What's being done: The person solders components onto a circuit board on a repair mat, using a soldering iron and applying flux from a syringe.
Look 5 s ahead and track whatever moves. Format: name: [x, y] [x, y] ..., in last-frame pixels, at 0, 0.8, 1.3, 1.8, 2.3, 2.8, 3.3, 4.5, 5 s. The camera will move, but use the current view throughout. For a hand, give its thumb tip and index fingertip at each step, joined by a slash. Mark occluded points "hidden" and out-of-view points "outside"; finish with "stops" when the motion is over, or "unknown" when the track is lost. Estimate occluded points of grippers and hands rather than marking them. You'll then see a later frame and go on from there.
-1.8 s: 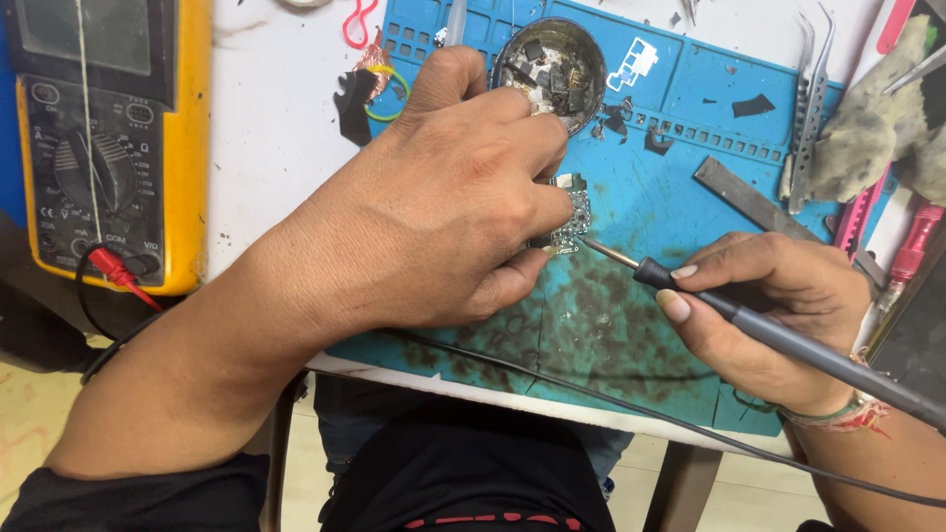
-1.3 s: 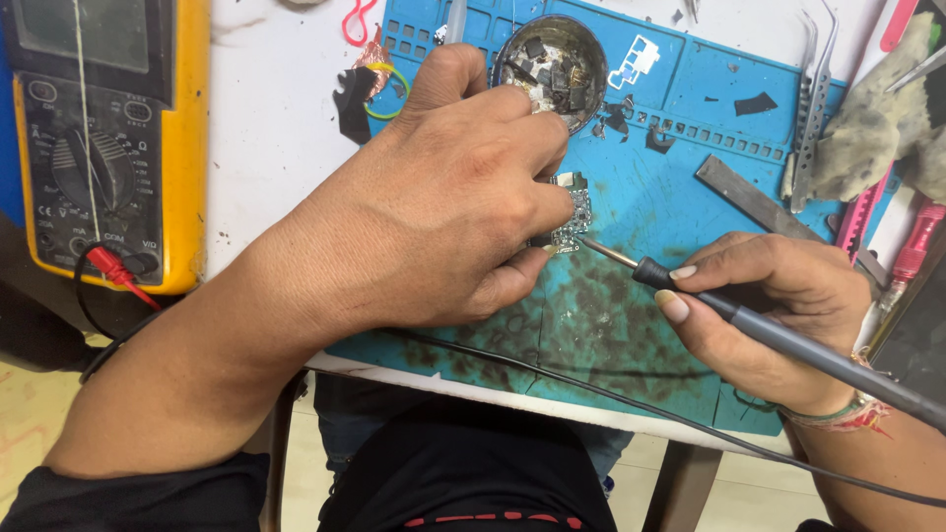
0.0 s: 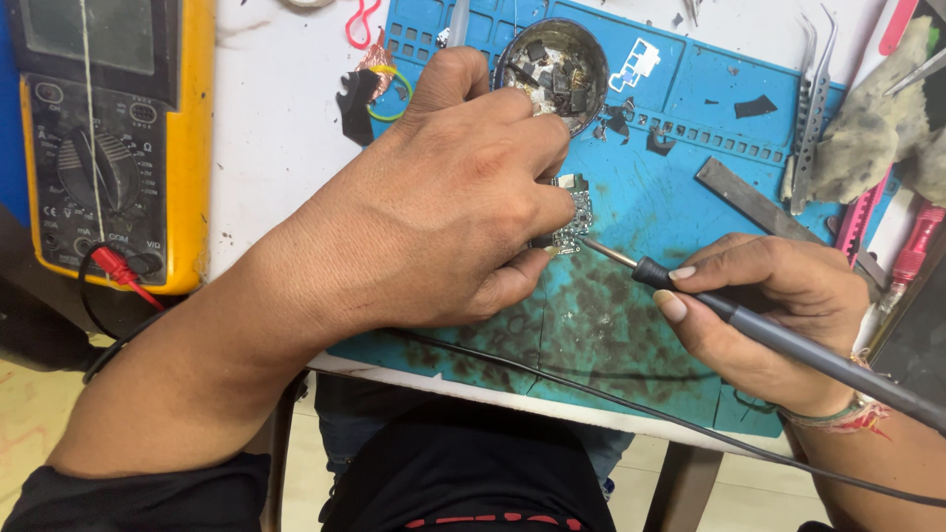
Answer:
grey soldering iron: [746, 321] [747, 322] [746, 320] [744, 319] [749, 323] [766, 323] [763, 321] [742, 323] [740, 322]
small green circuit board: [556, 216] [556, 217] [557, 217] [557, 217] [557, 217] [547, 231] [536, 249] [548, 249] [548, 248]
left hand: [541, 262]/[533, 229] [542, 262]/[532, 230] [541, 261]/[535, 229] [543, 261]/[532, 231] [540, 262]/[534, 230] [537, 272]/[517, 200] [512, 304]/[533, 219] [537, 289]/[534, 234] [537, 287]/[531, 234]
right hand: [674, 299]/[687, 283] [674, 300]/[689, 282] [674, 299]/[688, 281] [673, 298]/[687, 280] [677, 299]/[690, 283] [693, 299]/[712, 282] [691, 297]/[710, 284] [674, 298]/[688, 280] [673, 296]/[687, 277]

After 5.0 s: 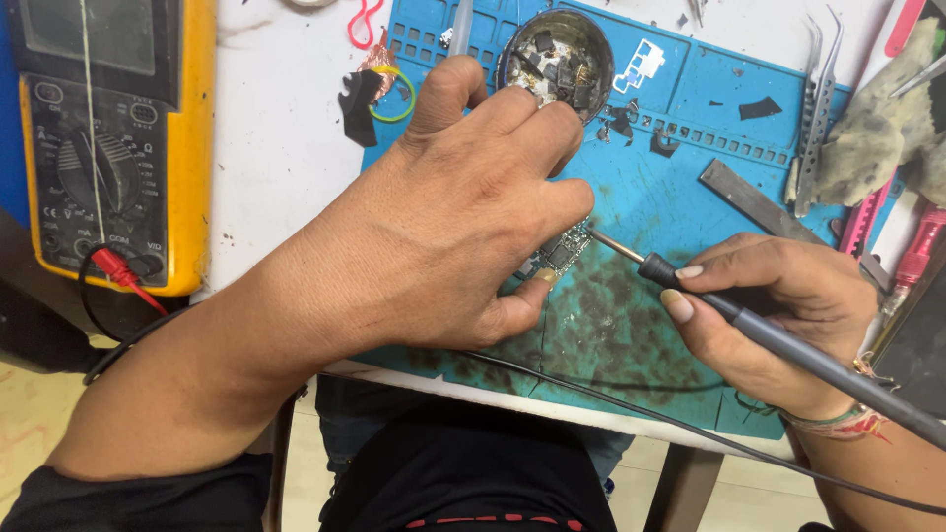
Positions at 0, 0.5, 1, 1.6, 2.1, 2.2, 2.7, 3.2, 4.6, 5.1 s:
grey soldering iron: [748, 321] [747, 316] [768, 287] [776, 298] [774, 343] [756, 353] [759, 359] [820, 348] [743, 349] [738, 349]
small green circuit board: [553, 245] [548, 244] [574, 240] [574, 240] [574, 240] [574, 240] [574, 240] [574, 240] [557, 241] [555, 244]
clear flux syringe: [461, 34] [461, 34] [461, 34] [469, 132] [278, 99] stops
left hand: [541, 285]/[535, 231] [543, 286]/[548, 217] [549, 135]/[596, 95] [470, 230]/[464, 203] [543, 318]/[587, 292] [552, 330]/[609, 310] [621, 359]/[654, 345] [566, 268]/[562, 256] [550, 267]/[561, 242] [551, 266]/[558, 244]
right hand: [680, 293]/[694, 275] [677, 289]/[696, 268] [697, 254]/[712, 240] [699, 255]/[714, 235] [674, 304]/[702, 250] [655, 320]/[691, 266] [662, 322]/[702, 295] [779, 297]/[774, 230] [661, 305]/[681, 290] [657, 305]/[677, 290]

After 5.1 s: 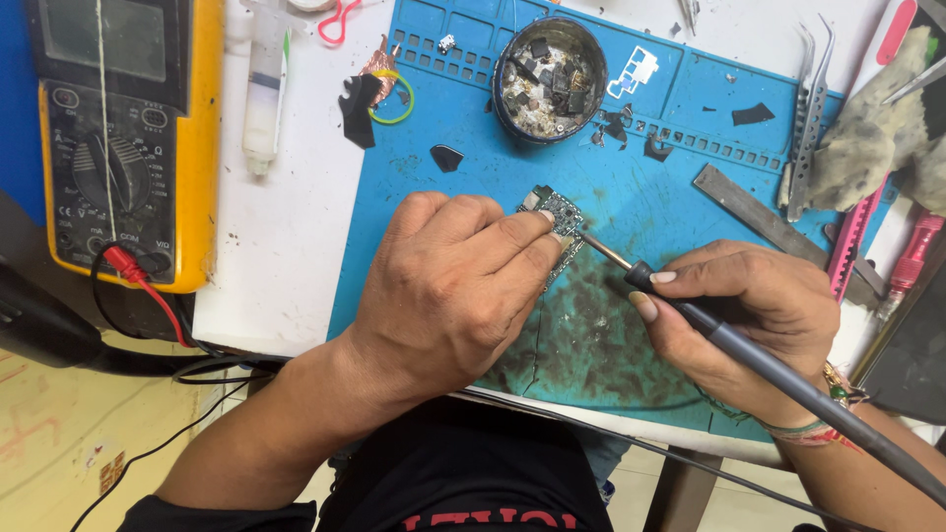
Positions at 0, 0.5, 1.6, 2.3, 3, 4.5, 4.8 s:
grey soldering iron: [726, 337] [730, 337] [728, 332] [731, 330] [726, 336] [740, 308] [754, 304]
small green circuit board: [547, 233] [549, 232] [550, 234] [550, 238] [552, 238] [605, 297] [605, 297]
left hand: [542, 255]/[550, 234] [546, 258]/[548, 234] [549, 260]/[546, 237] [548, 263]/[542, 240] [547, 264]/[541, 240] [384, 112]/[415, 46] [220, 99]/outside
right hand: [648, 296]/[667, 280] [648, 296]/[667, 280] [650, 294]/[666, 277] [650, 293]/[666, 275] [645, 294]/[664, 279] [667, 259]/[684, 241] [688, 255]/[703, 248]

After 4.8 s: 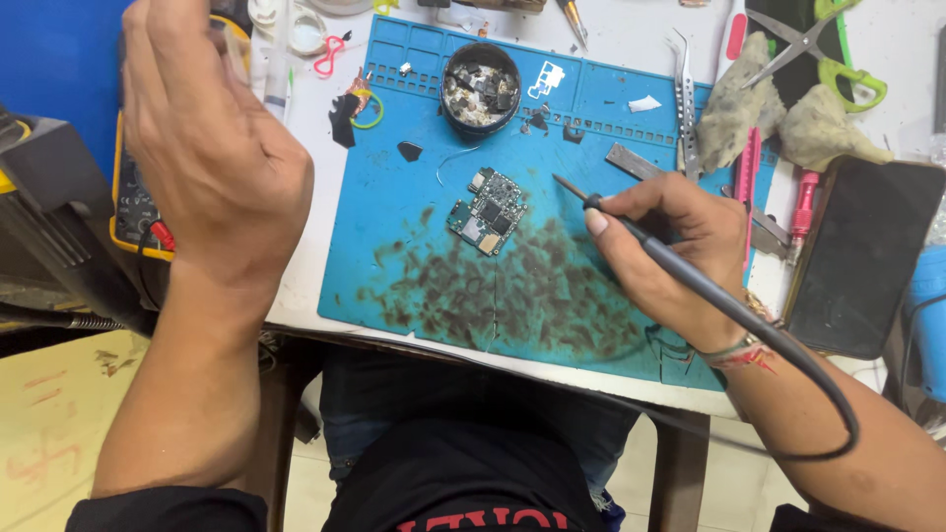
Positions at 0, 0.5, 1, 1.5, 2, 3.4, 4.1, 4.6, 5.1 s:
grey soldering iron: [662, 254] [679, 261] [663, 268] [653, 281] [649, 282] [643, 281] stops
clear flux syringe: [278, 74] [289, 66] [442, 116] [481, 136] stops
left hand: [225, 104]/[214, 16] [302, 101]/[266, 91] [476, 137]/[462, 72] [501, 150]/[479, 79] [492, 139]/[391, 18] [496, 129]/[424, 11] [495, 124]/[426, 14] [496, 126]/[421, 20] [498, 134]/[426, 26]
right hand: [603, 219]/[615, 213] [619, 220]/[634, 216] [595, 234]/[613, 223] [585, 250]/[601, 241] [581, 253]/[599, 243] [578, 256]/[592, 239] stops

